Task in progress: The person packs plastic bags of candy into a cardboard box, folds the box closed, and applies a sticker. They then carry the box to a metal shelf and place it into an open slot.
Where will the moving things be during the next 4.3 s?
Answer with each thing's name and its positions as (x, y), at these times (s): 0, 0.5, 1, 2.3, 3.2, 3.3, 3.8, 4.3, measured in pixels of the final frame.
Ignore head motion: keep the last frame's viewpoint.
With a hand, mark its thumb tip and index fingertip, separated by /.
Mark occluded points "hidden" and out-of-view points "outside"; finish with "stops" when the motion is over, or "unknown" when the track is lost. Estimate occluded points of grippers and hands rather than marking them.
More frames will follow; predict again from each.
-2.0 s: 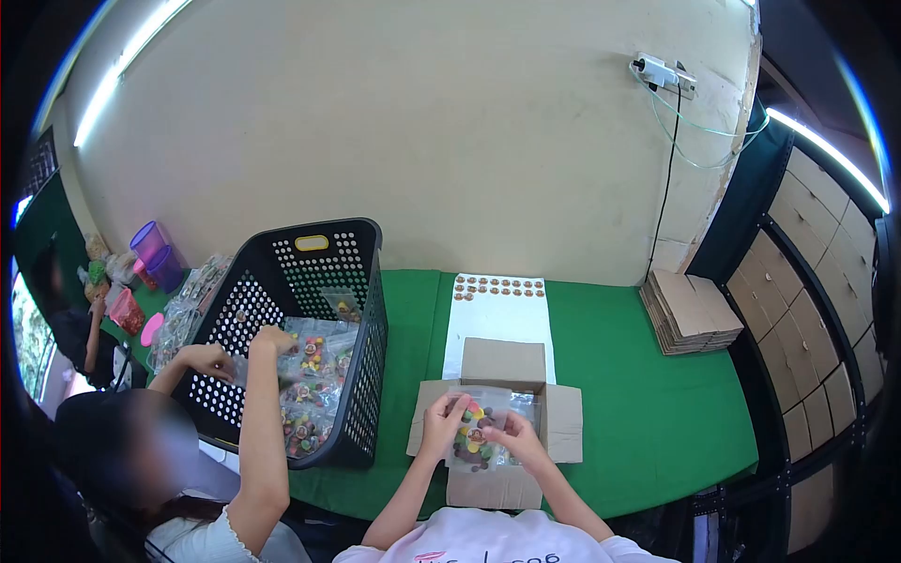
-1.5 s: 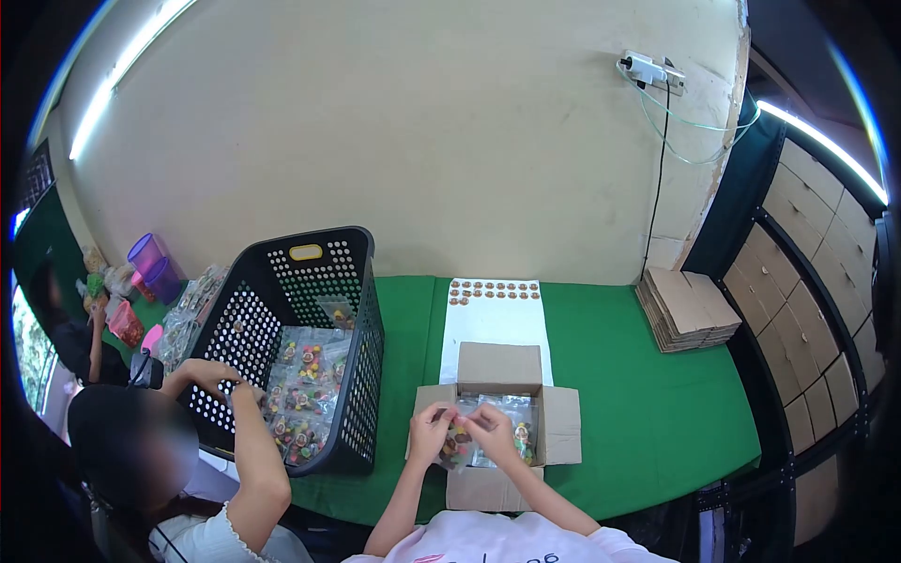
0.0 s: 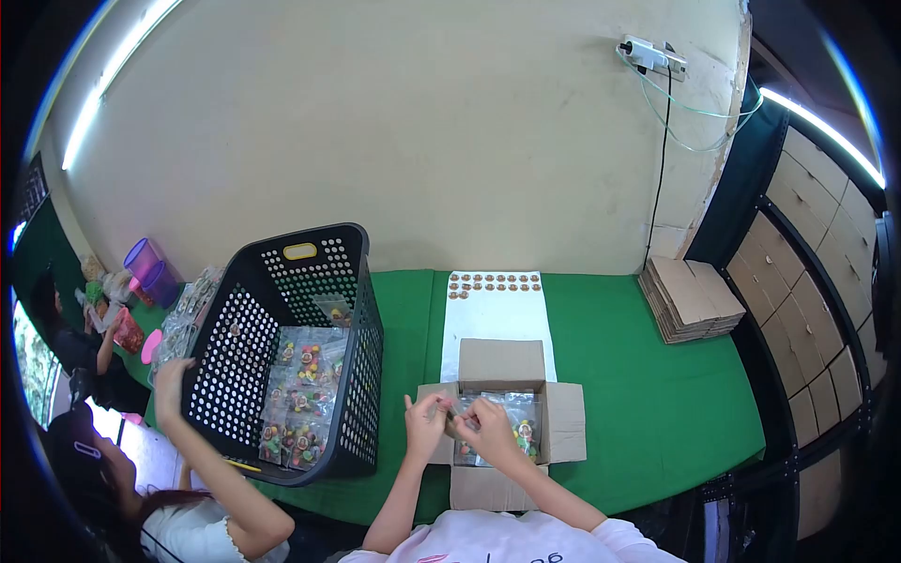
clear bag of colorful candy: (453, 421) (443, 411) (474, 394) (448, 420) (405, 448) stops
left hand: (448, 399)/(449, 404) (431, 380)/(435, 384) (482, 426)/(456, 376) (440, 440)/(432, 430) (408, 453)/(407, 437) (425, 456)/(429, 439) (459, 452)/(455, 434) (467, 450)/(457, 430)
right hand: (458, 422)/(470, 421) (452, 424)/(465, 431) (502, 382)/(496, 385) (508, 432)/(521, 421) (580, 451)/(584, 450) (580, 452)/(585, 451) (561, 447)/(567, 438) (506, 493)/(518, 466)

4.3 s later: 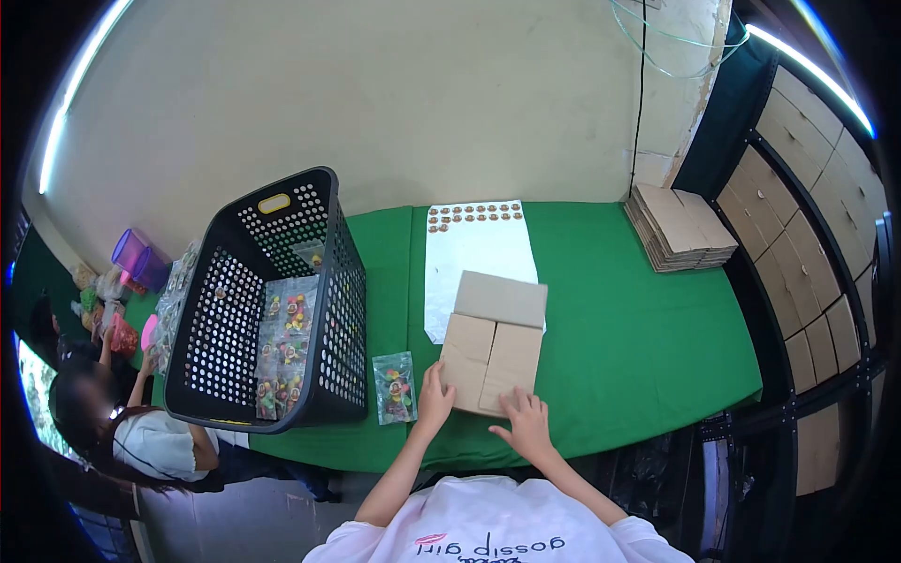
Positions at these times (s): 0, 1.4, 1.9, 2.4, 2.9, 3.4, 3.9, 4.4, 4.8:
cardboard box with folding flaps: (491, 358) (487, 401) (488, 402) (490, 405) (488, 424) (480, 390) stops
left hand: (453, 384)/(441, 363) (483, 371)/(481, 354) (490, 377)/(495, 369) (483, 392)/(483, 373) (461, 421)/(431, 392) (455, 380)/(433, 355) (458, 378)/(449, 355) stops
right hand: (494, 427)/(504, 398) (487, 401)/(485, 377) (490, 400)/(494, 385) (520, 382)/(526, 379) (523, 413)/(526, 404) (500, 369)/(518, 343) (470, 350)/(477, 338) (448, 256)/(448, 252) (444, 245)/(439, 232)

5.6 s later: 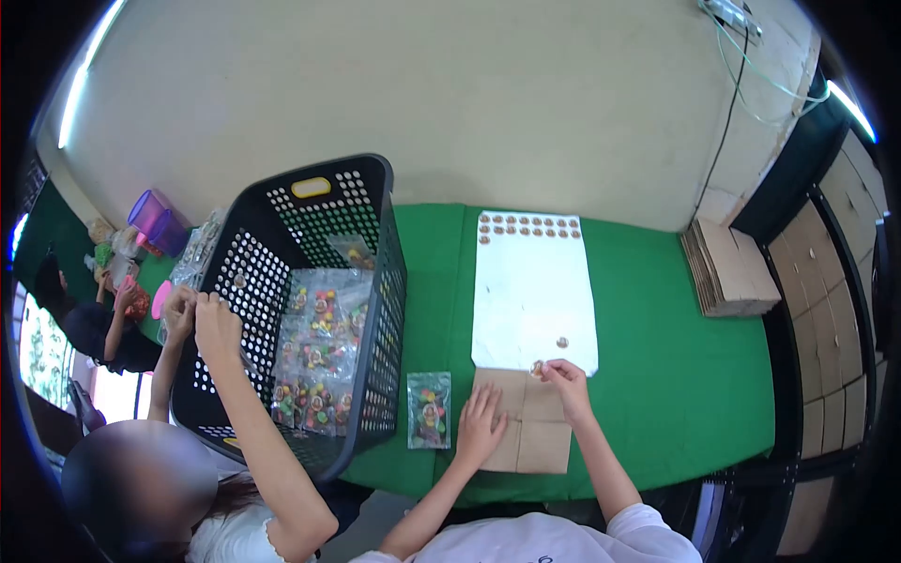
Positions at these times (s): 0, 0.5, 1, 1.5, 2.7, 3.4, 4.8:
cardboard box with folding flaps: (522, 421) (522, 421) (522, 421) (522, 421) (522, 421) (520, 419) outside
small round sticker: (538, 369) (522, 420) (521, 418) (522, 420) (522, 420) (522, 420) outside
left hand: (504, 415)/(497, 389) (507, 415)/(500, 390) (511, 413)/(499, 391) (517, 416)/(500, 390) (516, 416)/(499, 390) (513, 422)/(499, 393) outside
right hand: (543, 369)/(542, 363) (527, 421)/(533, 422) (525, 420)/(532, 423) (527, 419)/(546, 411) (528, 416)/(546, 403) (528, 422)/(544, 408) outside

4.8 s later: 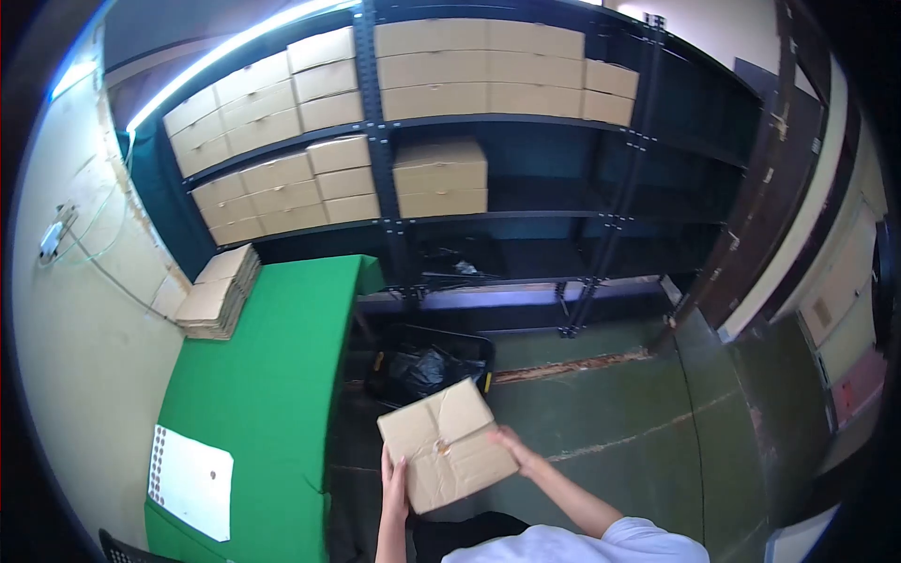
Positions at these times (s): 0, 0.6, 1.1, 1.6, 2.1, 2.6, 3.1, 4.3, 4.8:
cardboard box with folding flaps: (446, 446) (615, 266) (633, 170) (629, 136) (628, 63) (631, 45) (616, 43) (594, 46) (594, 46)
small round sticker: (441, 446) (613, 235) (651, 133) (638, 103) hidden hidden hidden hidden hidden
left hand: (403, 460)/(390, 443) (564, 267)/(565, 260) (598, 159)/(583, 149) (600, 121)/(604, 116) (652, 84)/(627, 68) (624, 57)/(614, 48) (618, 57)/(600, 45) (595, 75)/(581, 70) (599, 75)/(584, 70)
right hand: (489, 434)/(488, 429) (687, 275)/(662, 270) (701, 178)/(682, 170) (663, 129)/(651, 126) (673, 90)/(671, 71) (674, 69)/(672, 58) (652, 64)/(657, 53) (623, 96)/(633, 84) (630, 98)/(637, 87)

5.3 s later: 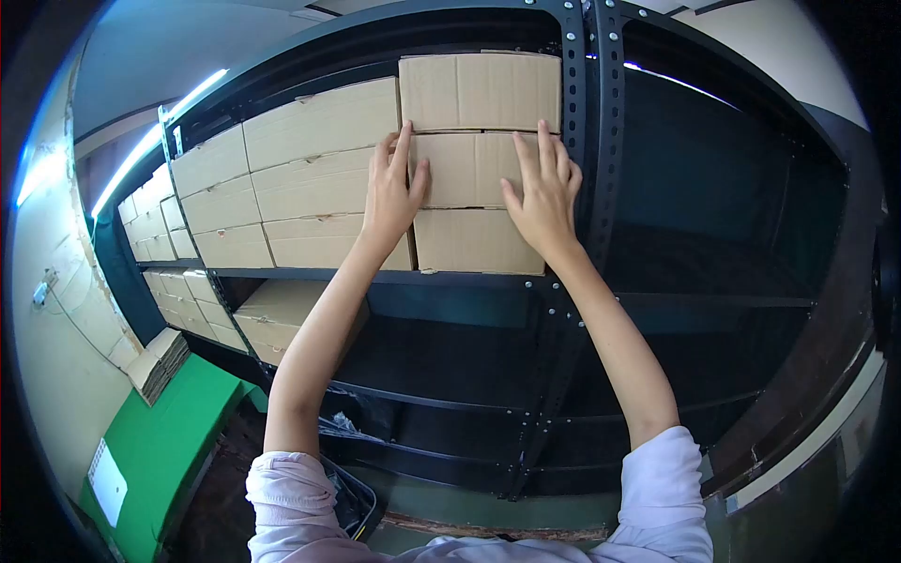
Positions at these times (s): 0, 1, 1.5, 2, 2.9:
left hand: (424, 161)/(407, 123) (440, 244)/(417, 201) (331, 482)/(309, 468) (215, 530)/(200, 522) unknown
right hand: (506, 182)/(520, 135) (511, 243)/(534, 197) (543, 455)/(558, 444) (311, 448)/(318, 433) (157, 456)/(161, 452)

